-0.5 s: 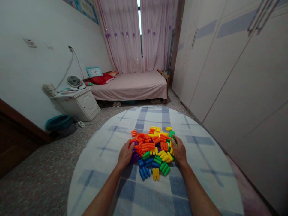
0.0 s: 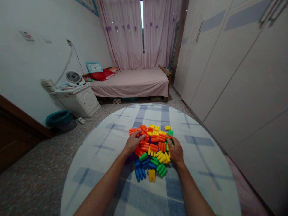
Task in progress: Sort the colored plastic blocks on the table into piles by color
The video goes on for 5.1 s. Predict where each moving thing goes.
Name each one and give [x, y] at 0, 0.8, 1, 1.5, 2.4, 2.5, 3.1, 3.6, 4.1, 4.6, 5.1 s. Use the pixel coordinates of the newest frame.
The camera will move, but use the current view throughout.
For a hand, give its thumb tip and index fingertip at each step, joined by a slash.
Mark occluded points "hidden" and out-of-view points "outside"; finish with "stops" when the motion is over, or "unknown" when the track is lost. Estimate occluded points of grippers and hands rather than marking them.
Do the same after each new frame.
left hand: [144, 136]/[142, 132] [162, 177]/[162, 161] [157, 176]/[159, 165] [132, 129]/[132, 128] [155, 135]/[155, 134] [157, 141]/[157, 138] [157, 185]/[161, 177] [147, 165]/[149, 154] [130, 143]/[131, 139] [157, 144]/[159, 141] [128, 140]/[130, 138]

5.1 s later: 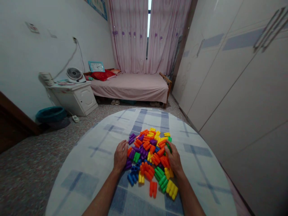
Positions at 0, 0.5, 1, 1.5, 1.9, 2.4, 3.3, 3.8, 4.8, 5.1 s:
pile of colored plastic blocks: [150, 159] [146, 160] [150, 160] [146, 163] [150, 162] [149, 163] [147, 160] [145, 162] [146, 160] [146, 155]
left hand: [127, 144]/[129, 142] [127, 144]/[129, 142] [127, 144]/[131, 144] [127, 144]/[130, 143] [127, 144]/[130, 144] [127, 145]/[130, 144] [137, 153]/[132, 146] [137, 148]/[138, 143] [134, 194]/[132, 165] [139, 175]/[137, 156]
right hand: [166, 147]/[166, 141] [149, 141]/[147, 134] [149, 131]/[149, 131] [146, 151]/[141, 146] [164, 135]/[166, 132] [150, 141]/[148, 142] [164, 161]/[168, 152] [148, 154]/[147, 144] [155, 191]/[163, 168] [153, 177]/[158, 159]

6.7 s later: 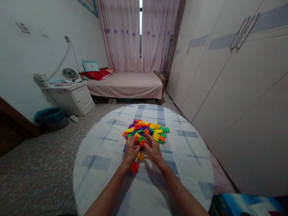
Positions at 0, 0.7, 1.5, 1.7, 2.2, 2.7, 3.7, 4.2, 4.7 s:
left hand: [138, 145]/[138, 137] [135, 165]/[136, 156] [142, 133]/[139, 126] [142, 129]/[141, 127] [137, 130]/[136, 125] [132, 132]/[131, 129] [130, 134]/[129, 130] [126, 147]/[127, 144] [127, 147]/[128, 145]
right hand: [145, 145]/[145, 136] [155, 140]/[158, 135] [151, 128]/[150, 126] [150, 130]/[149, 127] [155, 131]/[155, 128] [160, 130]/[160, 129] [149, 132]/[147, 125] [165, 147]/[163, 141] [163, 147]/[162, 144]

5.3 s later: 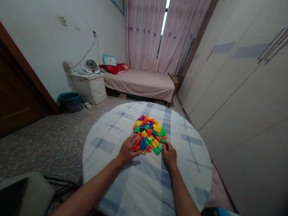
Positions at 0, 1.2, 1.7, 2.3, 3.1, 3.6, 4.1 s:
yellow plastic block: hidden hidden hidden [159, 146] [159, 145] [162, 137] [146, 129]
green plastic block: [158, 150] [161, 149] [160, 149] [158, 150] [152, 145] [153, 148] [150, 145]
left hand: [141, 150]/[140, 136] [159, 155]/[161, 153] [162, 152]/[162, 151] [154, 150]/[159, 146] [153, 144]/[153, 144] [154, 147]/[154, 148] [149, 144]/[152, 138]
right hand: [165, 145]/[163, 142] [166, 145]/[163, 142] [166, 145]/[164, 142] [164, 145]/[162, 143] [159, 147]/[159, 143] [160, 139]/[161, 134] unknown

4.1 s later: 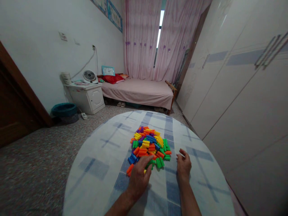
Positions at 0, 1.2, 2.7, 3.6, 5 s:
green plastic block: [151, 165] [141, 168] [149, 136] [149, 136] hidden
left hand: [150, 165]/[153, 157] [146, 168]/[148, 160] unknown

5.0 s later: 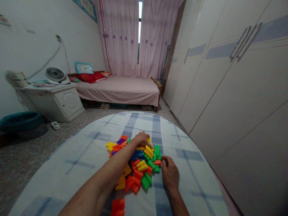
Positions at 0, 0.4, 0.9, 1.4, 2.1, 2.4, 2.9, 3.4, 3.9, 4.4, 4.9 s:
large orange plastic block: [118, 208] [118, 208] [118, 208] outside [118, 185] [141, 149] [143, 148] hidden hidden hidden hidden
small orange plastic block: hidden hidden hidden hidden hidden hidden hidden hidden hidden [107, 171] [83, 161]
left hand: [152, 148]/[150, 139] [149, 141]/[150, 137] [136, 161]/[140, 150] [119, 215]/[118, 190] [123, 188]/[123, 174] [144, 154]/[145, 146] [112, 154]/[113, 148] [120, 143]/[122, 142] [112, 175]/[113, 172] [106, 173]/[107, 170] [81, 166]/[78, 159]

